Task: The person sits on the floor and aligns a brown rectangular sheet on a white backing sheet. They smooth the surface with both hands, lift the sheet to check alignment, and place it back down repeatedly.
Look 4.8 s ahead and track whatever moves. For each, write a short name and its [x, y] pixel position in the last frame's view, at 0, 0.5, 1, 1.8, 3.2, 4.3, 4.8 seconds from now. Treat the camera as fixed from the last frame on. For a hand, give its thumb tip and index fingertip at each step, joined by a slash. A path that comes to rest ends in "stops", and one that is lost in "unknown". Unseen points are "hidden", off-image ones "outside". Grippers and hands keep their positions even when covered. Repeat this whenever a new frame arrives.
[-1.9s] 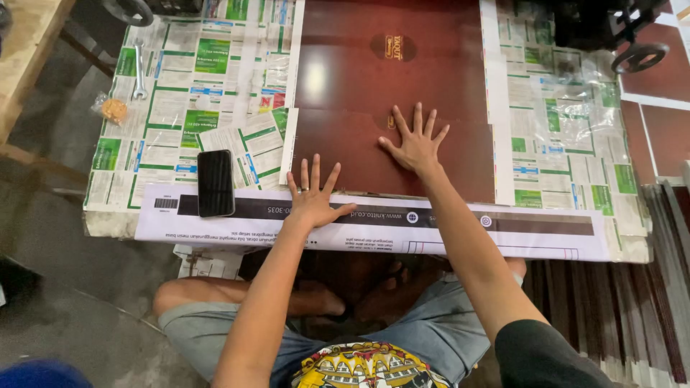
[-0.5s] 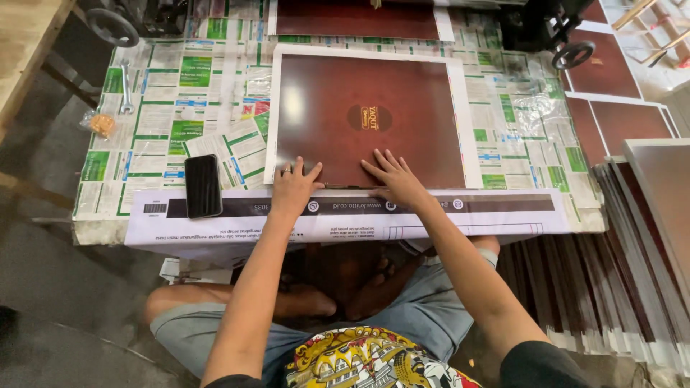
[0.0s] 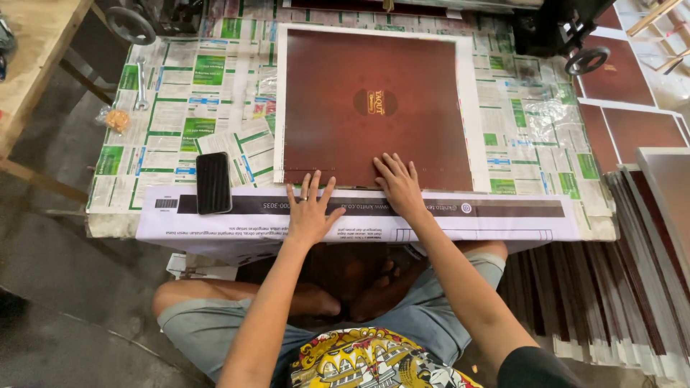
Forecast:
brown printed sheet: [375, 103] [374, 91] [373, 51] [373, 24] hidden hidden hidden
brown printed sheet: hidden hidden [380, 117] [380, 117] [389, 126] [384, 94] [376, 43]
left hand: [344, 210]/[332, 178] [335, 198]/[316, 164] [338, 199]/[318, 163] [336, 198]/[316, 163] [294, 181]/[277, 168] [353, 202]/[343, 164] [352, 199]/[343, 163]
right hand: [384, 176]/[378, 157] [369, 176]/[382, 146] [366, 133]/[380, 104] [365, 137]/[383, 106] [397, 195]/[414, 151] [374, 179]/[387, 151] [370, 127]/[384, 99]

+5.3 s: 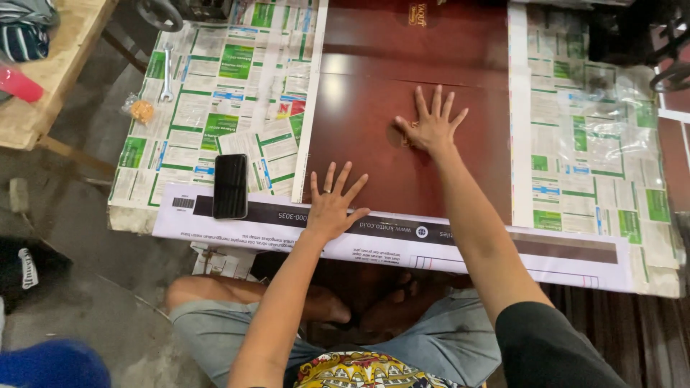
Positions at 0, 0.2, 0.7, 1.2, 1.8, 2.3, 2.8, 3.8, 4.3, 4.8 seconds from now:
brown printed sheet: [408, 138] [408, 138] [416, 147] [418, 122] [419, 68] [418, 40] [421, 14] hidden hidden hidden
brown printed sheet: hidden hidden hidden hidden [408, 165] [408, 165] [408, 165] [413, 149] [421, 135] [418, 75]
left hand: [369, 211]/[366, 176] [369, 213]/[365, 177] [376, 202]/[374, 178] [361, 217]/[354, 188] [355, 210]/[348, 175] [356, 211]/[348, 174] [354, 207]/[345, 172] [360, 224]/[355, 192] [361, 213]/[348, 178] [362, 217]/[350, 178]
right hand: [396, 120]/[419, 88] [383, 178]/[404, 142] [424, 192]/[417, 176] [399, 205]/[415, 175] [396, 158]/[416, 124] [397, 128]/[416, 96] [389, 149]/[410, 115] [434, 182]/[424, 166] [401, 204]/[421, 173] [396, 156]/[419, 124]

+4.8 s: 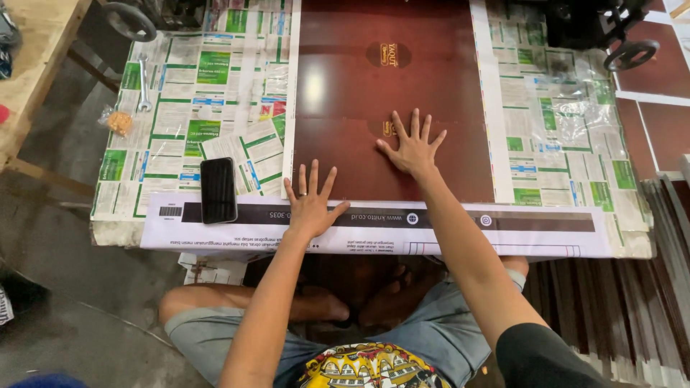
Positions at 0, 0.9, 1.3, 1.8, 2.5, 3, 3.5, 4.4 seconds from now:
brown printed sheet: [388, 55] [391, 8] [391, 8] [391, 8] hidden hidden hidden hidden
brown printed sheet: [391, 153] [391, 153] [391, 153] [402, 93] [391, 84] [389, 43] [381, 16] [395, 13]
brown printed sheet: hidden hidden hidden [392, 159] [392, 159] [392, 159] [392, 159] [397, 130]
left hand: [348, 205]/[334, 168] [343, 200]/[331, 166] [344, 197]/[333, 167] [344, 207]/[336, 178] [343, 203]/[337, 171] [345, 205]/[337, 172] [343, 203]/[333, 170] [338, 185]/[331, 166]
right hand: [377, 144]/[395, 112] [370, 126]/[389, 95] [382, 204]/[388, 170] [411, 158]/[406, 144] [385, 173]/[402, 141] [379, 131]/[397, 101] [374, 107]/[392, 78] [403, 188]/[395, 171]

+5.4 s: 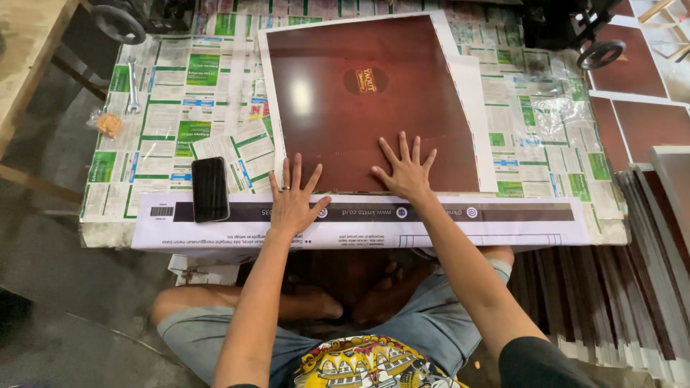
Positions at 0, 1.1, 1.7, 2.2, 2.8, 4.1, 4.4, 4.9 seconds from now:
brown printed sheet: [367, 82] [363, 15] [376, 14] [376, 14] hidden hidden hidden hidden
brown printed sheet: hidden [375, 120] [375, 120] [385, 102] [378, 95] [370, 21] stops
left hand: [331, 199]/[320, 164] [330, 198]/[317, 163] [323, 189]/[319, 165] [331, 200]/[325, 174] [329, 205]/[319, 172] [323, 200]/[317, 171] [318, 192]/[314, 169] [332, 200]/[321, 174]
right hand: [371, 169]/[381, 139] [356, 103]/[372, 76] [370, 198]/[376, 165] [397, 150]/[390, 139] [372, 182]/[383, 151] [357, 122]/[373, 91] [361, 194]/[374, 159] [393, 164]/[386, 150]

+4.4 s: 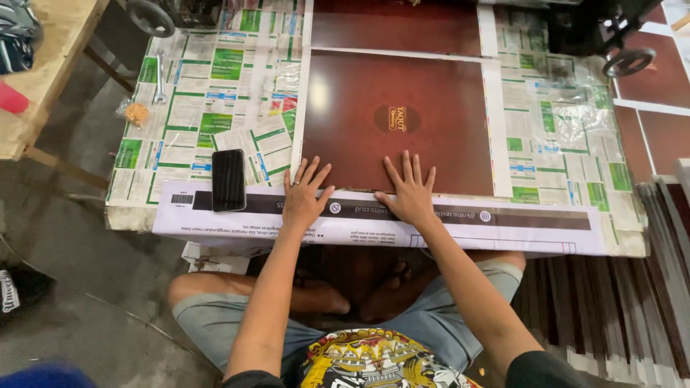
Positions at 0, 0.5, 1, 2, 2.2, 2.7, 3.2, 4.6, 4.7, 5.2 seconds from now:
brown printed sheet: [396, 119] [401, 112] [399, 105] [393, 30] [395, 12] [407, 16] [407, 16] hidden hidden hidden
brown printed sheet: hidden [391, 146] [391, 146] [391, 146] [391, 146] [391, 146] [390, 111] [386, 39] [383, 34] [389, 14]
left hand: [333, 188]/[330, 165] [346, 196]/[337, 169] [354, 189]/[345, 157] [355, 191]/[349, 158] [354, 189]/[350, 157] [354, 189]/[351, 162] [351, 193]/[365, 181] [350, 202]/[349, 170] stops
right hand: [375, 191]/[389, 156] [409, 162]/[402, 147] [392, 182]/[405, 154] [380, 111]/[397, 84] [381, 96]/[397, 69] [380, 196]/[389, 162] [405, 156]/[397, 143] [381, 124]/[396, 94] [377, 119]/[392, 88] [371, 132]/[387, 101]

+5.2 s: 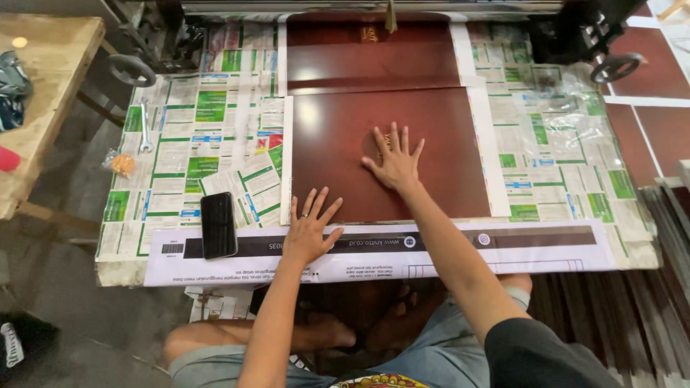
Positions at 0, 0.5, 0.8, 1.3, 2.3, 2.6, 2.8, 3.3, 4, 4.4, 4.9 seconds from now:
brown printed sheet: [386, 147] [386, 147] [380, 153] [382, 121] [375, 80] [372, 67] [370, 52] [382, 48] [382, 48] hidden hidden
brown printed sheet: hidden hidden [386, 185] [386, 185] [386, 185] [386, 185] [386, 185] [386, 185] [393, 132] [386, 125] [381, 93]
left hand: [342, 230]/[340, 200] [336, 226]/[331, 201] [326, 214]/[325, 196] [334, 224]/[329, 204] [345, 225]/[329, 190] [345, 224]/[329, 188] [344, 223]/[328, 188] [345, 222]/[330, 188] [339, 240]/[335, 215] [342, 241]/[337, 205] [343, 245]/[335, 206]
right hand: [362, 160]/[377, 127] [388, 225]/[390, 193] [394, 210]/[386, 194] [384, 198]/[383, 174] [370, 163]/[383, 135] [368, 149]/[382, 120] [364, 135]/[379, 106] [369, 223]/[384, 187] [390, 204]/[390, 183] [384, 217]/[397, 184] [374, 183]/[390, 150]

